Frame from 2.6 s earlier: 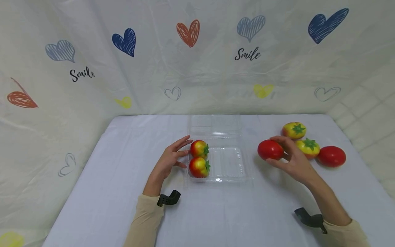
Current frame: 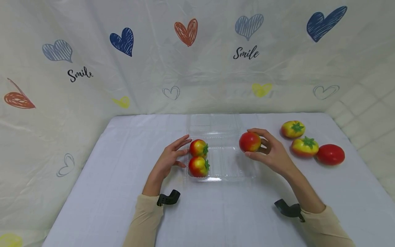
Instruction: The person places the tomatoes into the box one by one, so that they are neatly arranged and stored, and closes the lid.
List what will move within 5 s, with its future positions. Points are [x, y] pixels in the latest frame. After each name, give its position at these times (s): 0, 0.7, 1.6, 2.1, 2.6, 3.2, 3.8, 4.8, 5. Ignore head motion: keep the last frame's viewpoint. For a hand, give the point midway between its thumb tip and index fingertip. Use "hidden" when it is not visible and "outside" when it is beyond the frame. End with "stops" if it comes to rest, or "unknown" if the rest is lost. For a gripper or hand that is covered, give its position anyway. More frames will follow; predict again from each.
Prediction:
red and yellow tomato: [250, 142] [243, 142] [237, 141] [230, 143] [227, 142] [224, 144] [222, 144] [219, 146] [218, 147]
right hand: [253, 142] [247, 140] [241, 139] [236, 142] [233, 141] [230, 143] [228, 145] [225, 146] [224, 147]

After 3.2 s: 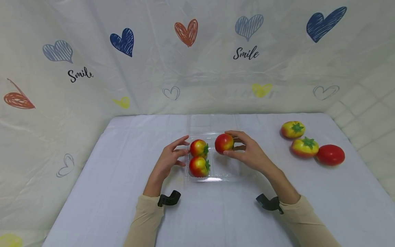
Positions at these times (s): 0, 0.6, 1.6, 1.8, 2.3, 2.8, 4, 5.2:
red and yellow tomato: [224, 144] [222, 145] [219, 146] [218, 147] stops
right hand: [230, 143] [228, 145] [225, 146] [224, 147] [223, 148] [222, 148] [223, 147] [232, 143]

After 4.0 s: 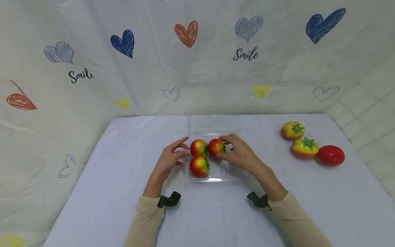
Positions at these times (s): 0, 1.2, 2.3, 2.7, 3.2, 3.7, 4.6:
right hand: [223, 148] [232, 144] [246, 138] [252, 137] [259, 137] [266, 136] [286, 131]

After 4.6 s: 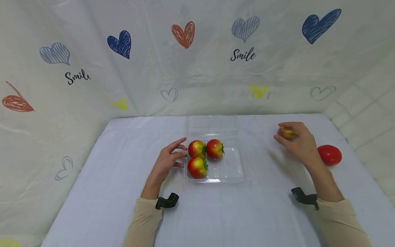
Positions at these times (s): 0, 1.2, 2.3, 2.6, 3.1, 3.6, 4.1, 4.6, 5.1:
red and yellow tomato: [302, 148] [302, 148] [300, 149] [300, 150] [291, 145] [282, 141] [272, 140] [264, 144] [258, 144]
right hand: [283, 131] [301, 134] [301, 148] [300, 149] [295, 142] [286, 137] [276, 138] [269, 141] [264, 141]

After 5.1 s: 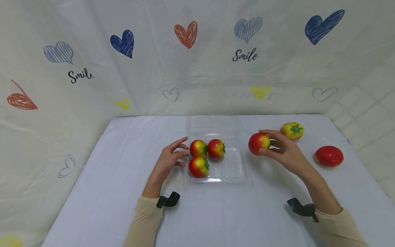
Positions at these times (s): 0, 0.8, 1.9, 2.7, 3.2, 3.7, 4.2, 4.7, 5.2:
red and yellow tomato: [259, 144] [250, 146] [239, 152] [233, 156] [228, 160] [224, 162] [221, 164] [219, 165] [217, 168]
right hand: [266, 142] [255, 144] [244, 150] [237, 155] [232, 160] [229, 162] [225, 164] [223, 165] [223, 166]

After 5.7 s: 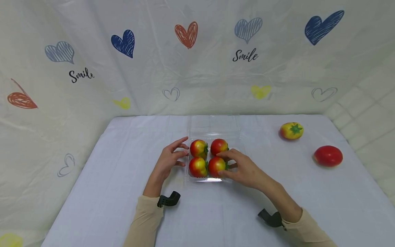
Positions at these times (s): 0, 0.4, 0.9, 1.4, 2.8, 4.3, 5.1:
right hand: [223, 166] [224, 166] [226, 163] [235, 155] [267, 138] [287, 129] [293, 129]

